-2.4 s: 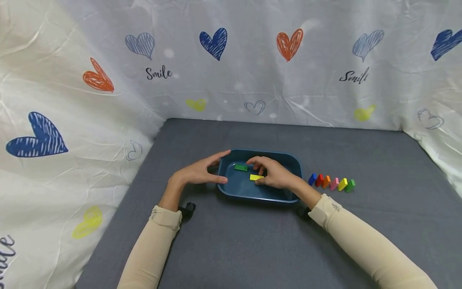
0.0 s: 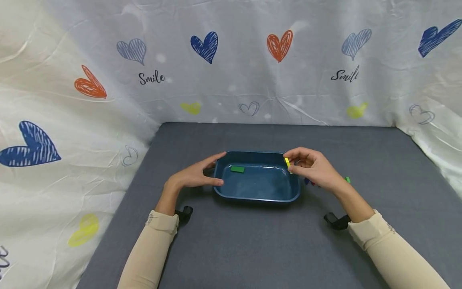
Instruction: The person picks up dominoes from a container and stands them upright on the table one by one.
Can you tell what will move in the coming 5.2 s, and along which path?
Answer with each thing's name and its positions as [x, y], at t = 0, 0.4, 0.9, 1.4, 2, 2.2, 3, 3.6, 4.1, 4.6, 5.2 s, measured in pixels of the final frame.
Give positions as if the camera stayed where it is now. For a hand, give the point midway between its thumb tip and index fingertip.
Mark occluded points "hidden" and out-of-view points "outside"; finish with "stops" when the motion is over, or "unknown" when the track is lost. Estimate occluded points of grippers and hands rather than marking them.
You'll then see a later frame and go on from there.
yellow domino: [287, 163] [316, 162] [355, 171] [357, 181] [354, 183] stops
green domino: [238, 169] [238, 169] [238, 169] [238, 169] [238, 169] [238, 169] [238, 169] [238, 169] [236, 169] [246, 183] [245, 189]
right hand: [285, 163] [314, 163] [352, 171] [355, 180] [352, 182] [351, 182] [293, 159] [235, 171] [232, 174] [244, 182] [244, 184]

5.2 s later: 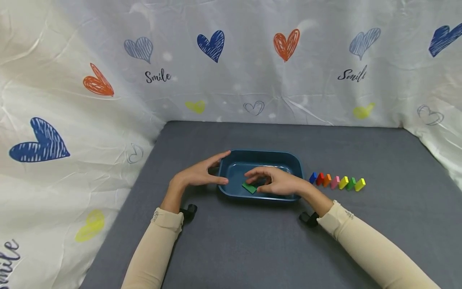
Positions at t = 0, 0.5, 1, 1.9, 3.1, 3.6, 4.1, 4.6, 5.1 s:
green domino: [249, 188] hidden hidden [258, 192] [260, 188] stops

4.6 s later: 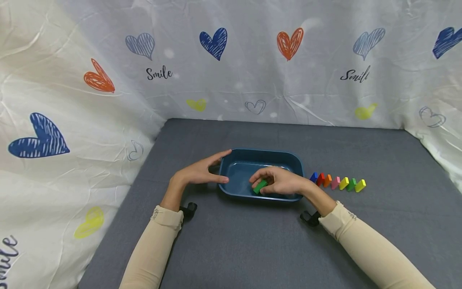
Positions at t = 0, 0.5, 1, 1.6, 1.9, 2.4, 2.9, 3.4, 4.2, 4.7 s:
green domino: [260, 186] [262, 188] [261, 184] [259, 182] [258, 181] [258, 179] [262, 174] [289, 165] [379, 173] [370, 186]
right hand: [253, 187] [254, 190] [254, 185] [253, 182] [253, 182] [254, 180] [260, 175] [287, 167] [376, 172] [367, 184]

